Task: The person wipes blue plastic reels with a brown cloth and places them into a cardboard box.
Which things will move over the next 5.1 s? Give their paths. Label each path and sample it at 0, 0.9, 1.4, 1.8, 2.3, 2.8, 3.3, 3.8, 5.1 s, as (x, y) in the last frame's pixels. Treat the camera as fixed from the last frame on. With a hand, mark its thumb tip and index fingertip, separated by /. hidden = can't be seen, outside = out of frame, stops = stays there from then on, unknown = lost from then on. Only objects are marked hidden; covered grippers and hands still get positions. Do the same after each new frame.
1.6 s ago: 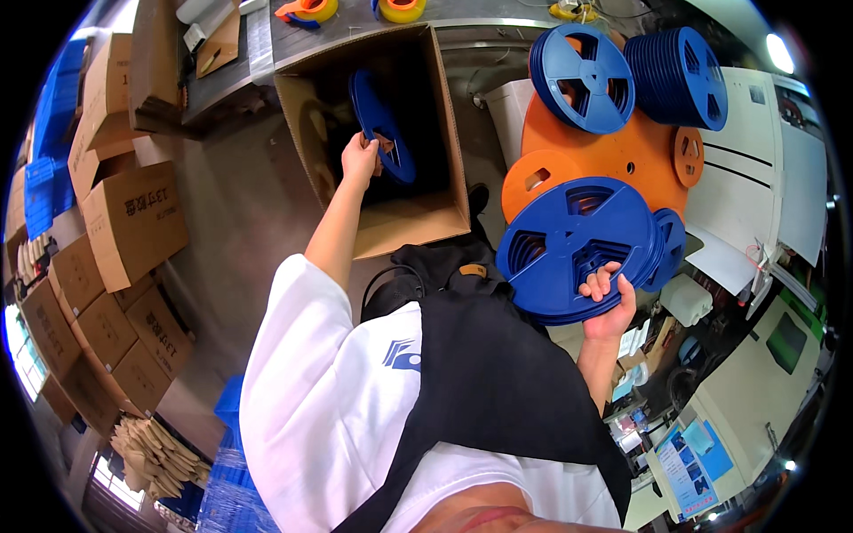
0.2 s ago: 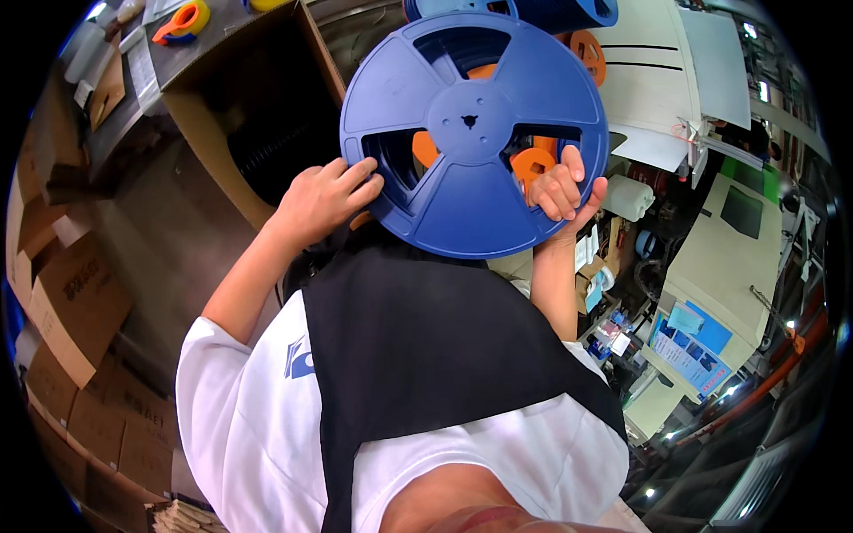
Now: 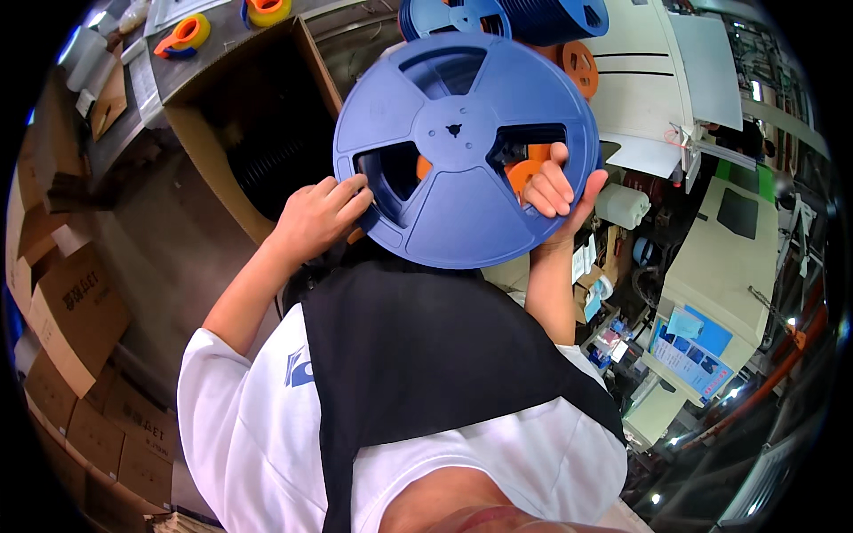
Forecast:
blue plastic reel: (456, 133) (351, 124) (248, 163) (256, 130) hidden hidden hidden hidden hidden
blue plastic reel: hidden (478, 169) (471, 173) (474, 176) (478, 167) (469, 130) (459, 124) (373, 116) (250, 136)
blue plastic reel: hidden hidden hidden hidden hidden hidden hidden (495, 155) (466, 163)
brown cloth: (356, 233) (287, 245) (265, 229) (275, 167) (295, 170) (298, 185) (304, 207) (313, 239) (263, 177)
left hand: (351, 214)/(364, 196) (276, 214)/(290, 199) (251, 207)/(252, 199) (261, 152)/(261, 149) (291, 152)/(277, 140) (355, 198)/(390, 182) (340, 200)/(373, 185) (309, 203)/(317, 188) (252, 162)/(250, 154)
right hand: (602, 173)/(559, 155) (529, 156)/(505, 153) (528, 162)/(507, 160) (527, 171)/(507, 169) (535, 175)/(514, 169) (591, 187)/(564, 179) (600, 181)/(550, 146) (554, 152)/(522, 149) (523, 150)/(495, 154)

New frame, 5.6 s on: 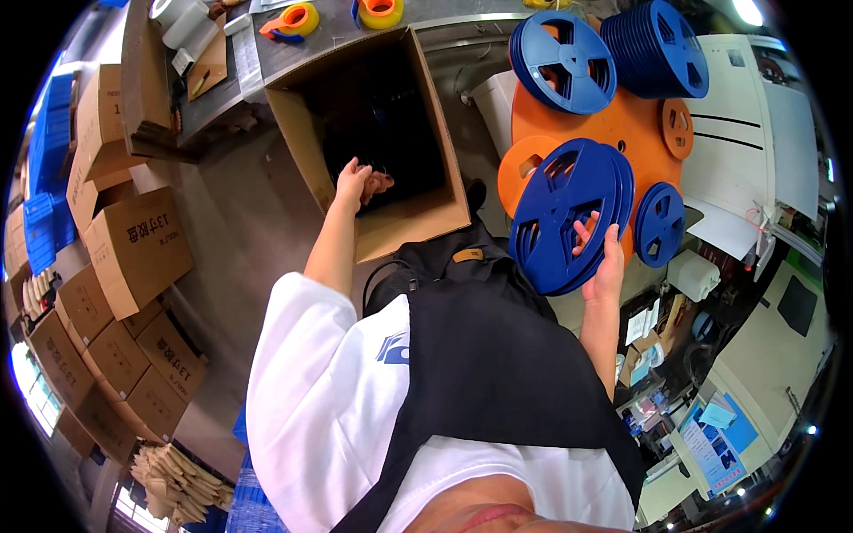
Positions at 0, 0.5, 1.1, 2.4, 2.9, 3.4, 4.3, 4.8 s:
blue plastic reel: (566, 215) (555, 171) (535, 168) (445, 145) (355, 163) (362, 127) hidden hidden
blue plastic reel: hidden hidden hidden (574, 217) (580, 219) (562, 227) (545, 169) (536, 160)
brown cloth: (376, 184) (369, 192) hidden (366, 249) (360, 225) (375, 169) hidden hidden
left hand: (368, 167)/(353, 158) (375, 187)/(371, 154) (417, 213)/(444, 206) (364, 217)/(381, 202) (348, 200)/(350, 191) (362, 152)/(363, 148) (418, 205)/(460, 197) (424, 211)/(442, 199)
right hand: (616, 224)/(597, 212) (653, 243)/(630, 217) (646, 230)/(622, 204) (625, 204)/(608, 211) (631, 221)/(617, 226) (618, 235)/(595, 230) (639, 236)/(616, 246) (659, 232)/(621, 211)

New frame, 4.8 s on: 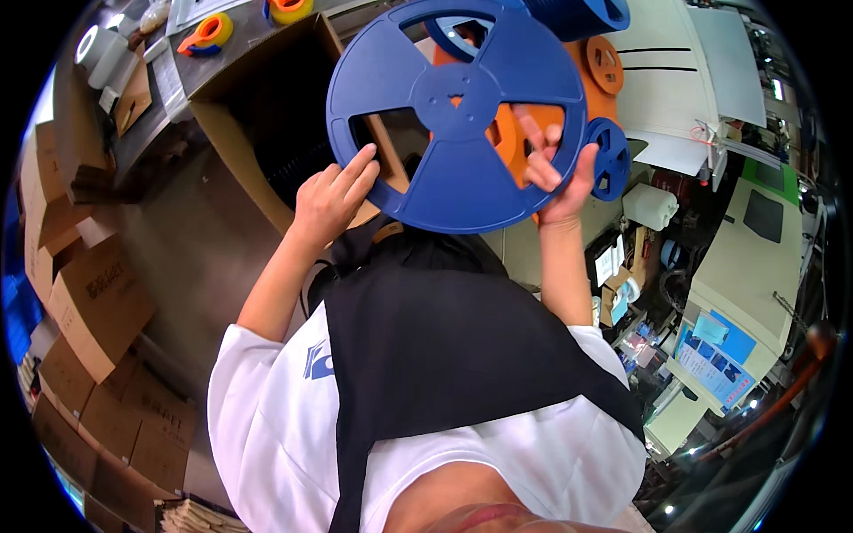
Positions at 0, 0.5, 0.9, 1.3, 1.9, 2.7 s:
blue plastic reel: (456, 104) (396, 104) (366, 101) (277, 168) (286, 123) hidden
brown cloth: hidden (338, 226) (318, 227) (286, 233) (307, 159) (465, 190)
left hand: (356, 182)/(371, 165) (333, 187)/(343, 179) (310, 191)/(321, 183) (270, 212)/(271, 207) (293, 144)/(293, 143) (452, 158)/(491, 155)
right hand: (600, 148)/(555, 135) (590, 155)/(566, 144) (539, 167)/(524, 164) (493, 194)/(482, 195) (483, 232)/(475, 232) (493, 243)/(515, 181)

